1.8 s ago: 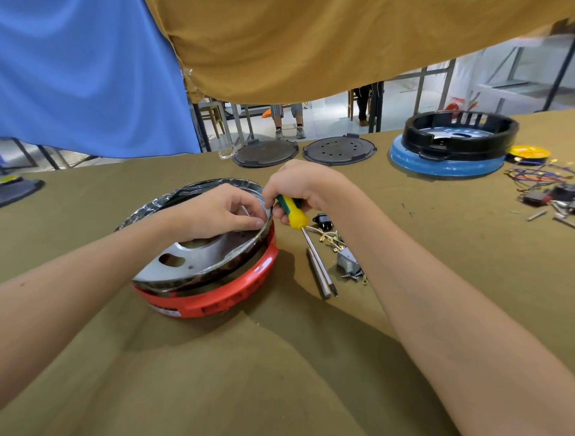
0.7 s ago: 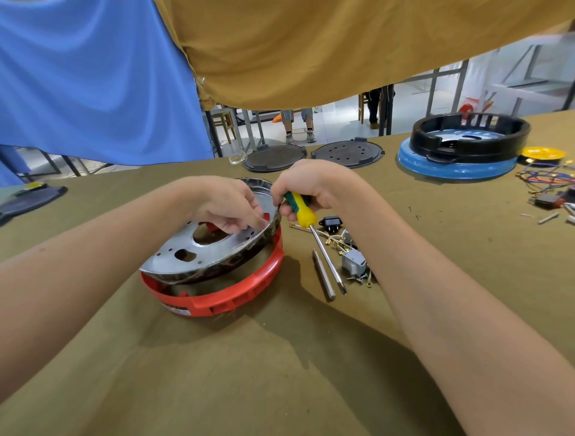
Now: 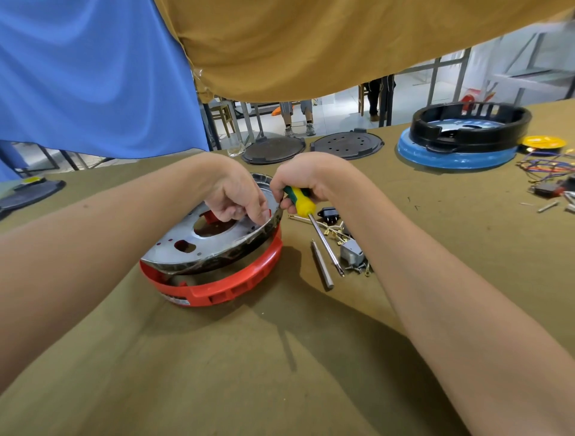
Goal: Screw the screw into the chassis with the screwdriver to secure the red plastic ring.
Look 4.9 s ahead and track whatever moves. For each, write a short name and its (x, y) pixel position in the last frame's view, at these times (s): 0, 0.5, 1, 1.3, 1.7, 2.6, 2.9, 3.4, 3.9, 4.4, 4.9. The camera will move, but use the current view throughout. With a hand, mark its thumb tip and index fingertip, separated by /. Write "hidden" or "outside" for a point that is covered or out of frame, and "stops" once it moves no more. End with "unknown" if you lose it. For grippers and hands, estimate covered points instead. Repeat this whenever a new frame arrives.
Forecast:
green and yellow screwdriver: (305, 208) (306, 210) (315, 221) (318, 222) (318, 221) (310, 172) (314, 153) (317, 172) (319, 172) (321, 166) (333, 137)
round metal chassis: (212, 225) (214, 223) (212, 228) (212, 235) (200, 230) (195, 241) stops
small silver screw: hidden hidden hidden hidden hidden hidden (297, 239) (307, 241) (317, 242) (312, 241) hidden
left hand: (256, 226)/(264, 220) (258, 228)/(262, 219) (266, 233)/(259, 221) (273, 231)/(261, 222) (274, 225)/(275, 227) (271, 227)/(272, 227) (272, 226)/(270, 228) (272, 226)/(273, 228) (272, 226)/(272, 229) (273, 227)/(273, 226) (305, 222)/(303, 202)
right hand: (281, 199)/(281, 198) (282, 200)/(284, 200) (283, 206)/(283, 206) (283, 210)/(283, 205) (281, 208)/(280, 200) (283, 124)/(287, 124) (299, 92)/(310, 95) (293, 118)/(306, 118) (301, 122)/(312, 123) (305, 112)/(317, 112) (331, 70)/(345, 71)

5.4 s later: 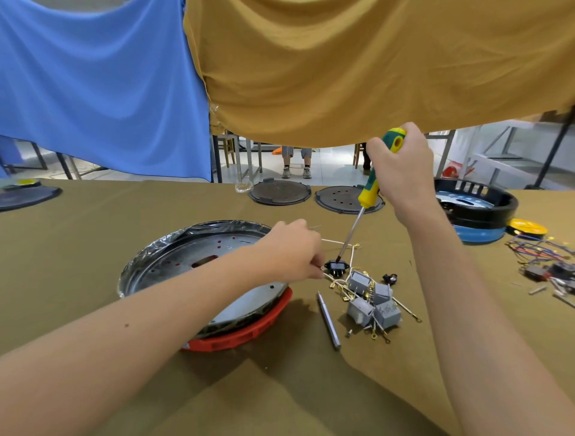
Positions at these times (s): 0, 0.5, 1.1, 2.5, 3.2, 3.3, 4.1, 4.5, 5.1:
green and yellow screwdriver: (367, 199) (356, 202) (321, 192) (289, 211) (289, 209) (290, 209) (287, 209) (282, 210) (283, 211)
left hand: (330, 270)/(324, 267) (288, 248)/(298, 245) (278, 280)/(281, 271) (283, 275)/(283, 274) (257, 313)/(248, 276) (257, 311)/(250, 277) (258, 308)/(246, 278) stops
right hand: (375, 140)/(389, 145) (360, 145)/(376, 150) (333, 128)/(347, 136) (265, 156)/(284, 148) (270, 154)/(280, 146) (276, 145)/(281, 143) (284, 142)/(270, 134) (272, 144)/(265, 140) (262, 138)/(270, 149)

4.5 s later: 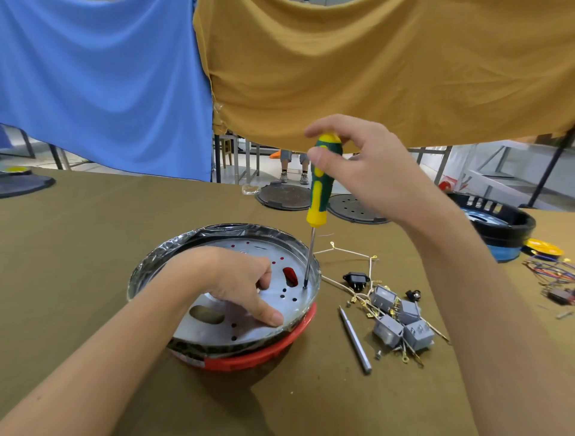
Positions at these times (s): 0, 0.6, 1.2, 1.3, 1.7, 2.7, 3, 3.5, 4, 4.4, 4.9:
right hand: (314, 145)/(304, 140) (303, 137)/(307, 151) (306, 148)/(308, 153) (293, 143)/(324, 163) (305, 142)/(313, 158) (302, 149)/(327, 158) (303, 157)/(301, 152) (309, 162)/(314, 158) (304, 155)/(308, 156) (314, 153)/(305, 148) (307, 157)/(302, 147)

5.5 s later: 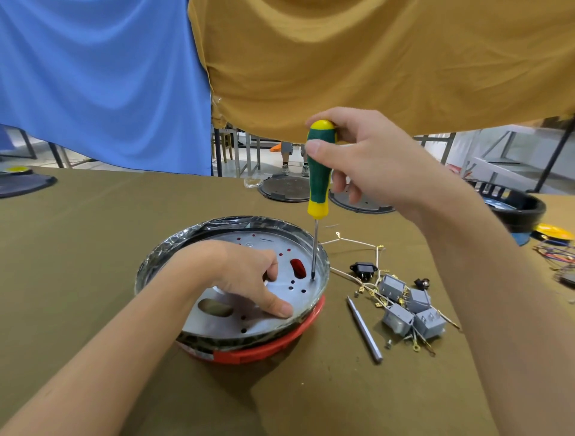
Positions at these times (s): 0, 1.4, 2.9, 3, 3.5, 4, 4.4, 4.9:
green and yellow screwdriver: (318, 209) (321, 209) (304, 201) (314, 191) (376, 223) (389, 283) (387, 300) (389, 283)
round metal chassis: (233, 281) (234, 281) (234, 282) (233, 282) (241, 263) (256, 285) (250, 281) (248, 281)
red plastic ring: (252, 354) (252, 354) (252, 354) (252, 354) (252, 354) (252, 354) (286, 345) (263, 349)
left hand: (294, 316)/(274, 282) (294, 315)/(275, 282) (293, 316)/(273, 282) (293, 316)/(274, 282) (284, 306)/(272, 272) (288, 332)/(275, 291) (277, 349)/(272, 324) (240, 338)/(233, 319)
right hand: (306, 140)/(304, 135) (306, 141)/(332, 132) (303, 129)/(302, 103) (317, 117)/(319, 105) (401, 247)/(406, 233) (385, 301)/(386, 298) (389, 341)/(386, 316) (378, 311)/(386, 307)

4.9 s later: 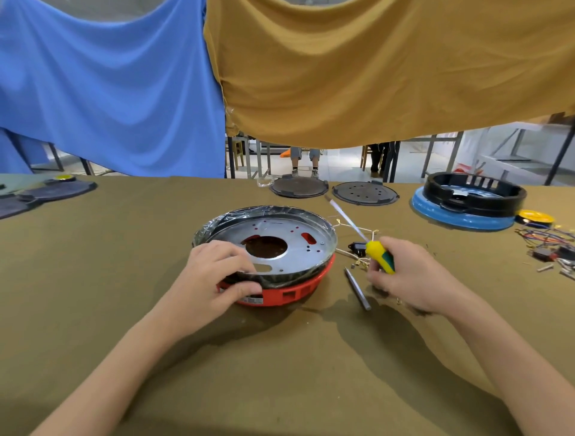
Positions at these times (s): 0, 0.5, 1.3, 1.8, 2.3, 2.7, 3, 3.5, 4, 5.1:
green and yellow screwdriver: (375, 250) (377, 231) (375, 209) (377, 210) (366, 216) (365, 216) (365, 218) (362, 219) (368, 217) (371, 218)
round metal chassis: (265, 245) (269, 249) (279, 262) (279, 273) (279, 272) (277, 271) (275, 273) (275, 274) (282, 278) (280, 279)
red plastic ring: (277, 296) (274, 301) (270, 325) (267, 343) (268, 343) (266, 341) (265, 343) (270, 347) (277, 352) (278, 354)
left hand: (261, 282)/(254, 276) (205, 248)/(209, 240) (217, 247)/(225, 252) (222, 254)/(234, 254) (226, 246)/(230, 251) (213, 253)/(222, 256) (216, 254)/(224, 251) (212, 252)/(224, 246) (218, 265)/(233, 256) (219, 266)/(236, 256)
right hand: (367, 272)/(372, 268) (349, 258)/(358, 248) (349, 228)/(356, 225) (349, 231)/(357, 227) (348, 230)/(352, 234) stops

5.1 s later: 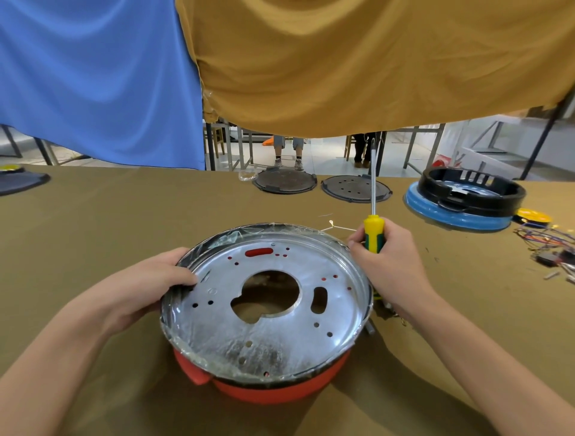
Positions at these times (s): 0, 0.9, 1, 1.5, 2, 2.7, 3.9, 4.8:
green and yellow screwdriver: (374, 225) (342, 236) (341, 237) (333, 242) (332, 243) (332, 244) (341, 210) (370, 202)
left hand: (193, 284)/(214, 270) (308, 337)/(345, 287) (308, 339)/(345, 285) (305, 336)/(339, 285) (304, 335)/(336, 286) (304, 335)/(338, 286) (303, 334)/(335, 286) (305, 338)/(339, 289)
right hand: (347, 240)/(352, 243) (346, 279)/(349, 262) (346, 281)/(348, 267) (346, 285)/(349, 265) (345, 284)/(348, 265) (342, 282)/(346, 263) (353, 239)/(339, 218) (374, 111)/(371, 130)

